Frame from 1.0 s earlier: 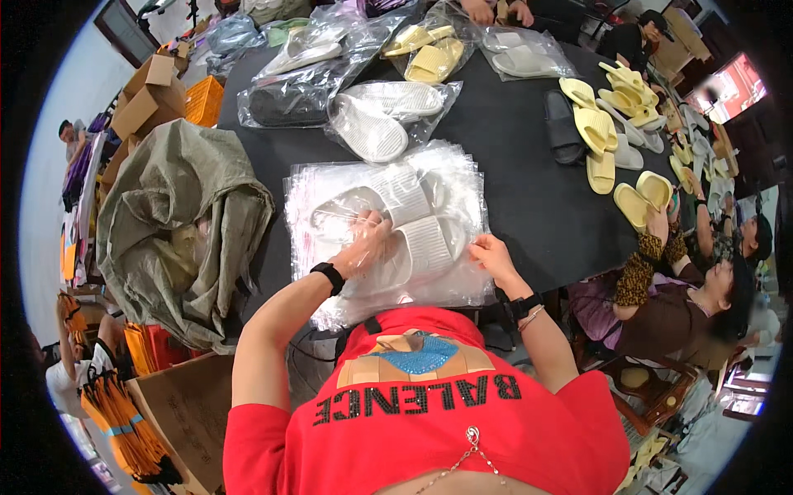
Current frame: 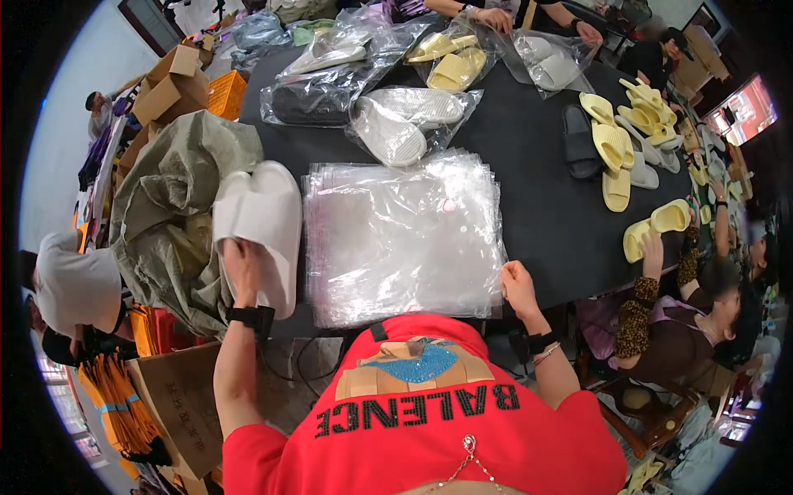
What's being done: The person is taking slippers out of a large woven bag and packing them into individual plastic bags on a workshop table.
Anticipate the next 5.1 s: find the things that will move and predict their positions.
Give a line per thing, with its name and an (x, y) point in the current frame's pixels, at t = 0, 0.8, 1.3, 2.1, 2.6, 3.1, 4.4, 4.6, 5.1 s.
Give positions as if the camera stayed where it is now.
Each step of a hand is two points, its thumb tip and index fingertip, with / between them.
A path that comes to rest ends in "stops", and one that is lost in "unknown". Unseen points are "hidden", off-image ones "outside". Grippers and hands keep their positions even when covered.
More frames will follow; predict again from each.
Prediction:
pair of white slippers: (258, 235) (381, 213) (309, 246) (497, 173) (570, 140) (549, 149) stops
pair of white slippers: (404, 121) (404, 121) (404, 121) (404, 121) (404, 121) (404, 121) (396, 120) (399, 113) (426, 92)
clear plastic bag: (404, 247) (416, 247) (411, 253) (467, 253) (467, 253) (399, 233) (405, 236) stops
clear plastic bag: (415, 123) (415, 123) (415, 123) (415, 123) (415, 123) (415, 123) (402, 116) (403, 109) (423, 84)
left hand: (245, 244)/(245, 237) (379, 216)/(378, 210) (299, 248)/(297, 242) (398, 216)/(401, 203) (352, 251)/(354, 243) (356, 263)/(359, 256) (385, 181)/(379, 139) (375, 154)/(370, 120) (399, 61)/(400, 29)
right hand: (500, 271)/(500, 273) (499, 292)/(499, 293) (493, 285)/(495, 278) (527, 216)/(538, 198) (561, 165)/(586, 159) (477, 177)/(475, 158) (448, 128)/(441, 113) (450, 116)/(446, 105) (489, 131)/(485, 117)

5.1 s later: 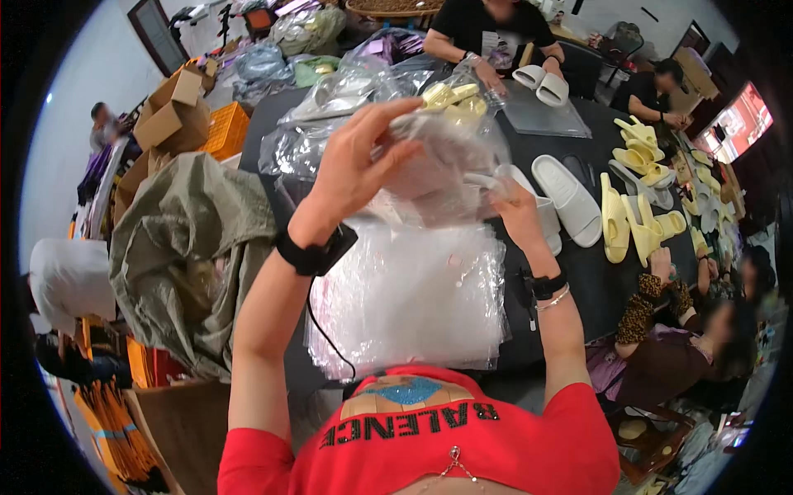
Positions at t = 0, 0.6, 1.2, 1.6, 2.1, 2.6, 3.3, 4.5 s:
pair of white slippers: (434, 171) (400, 285) (406, 286) (406, 288) (406, 303) (361, 301) (271, 275) (394, 277)
clear plastic bag: (434, 171) (398, 297) (404, 299) (411, 298) (413, 305) (411, 310) (407, 308) (417, 314)
left hand: (410, 146)/(412, 109) (328, 297)/(331, 291) (339, 297)/(350, 291) (360, 314)/(357, 303) (403, 314)/(408, 287) (352, 314)/(356, 297) (255, 276)/(255, 267) (379, 282)/(383, 270)
right hand: (492, 200)/(488, 186) (479, 301)/(481, 287) (485, 292)/(482, 283) (487, 293)/(485, 286) (483, 296)/(482, 289) (498, 306)/(498, 309) (502, 316)/(502, 312) (484, 337)/(484, 326)

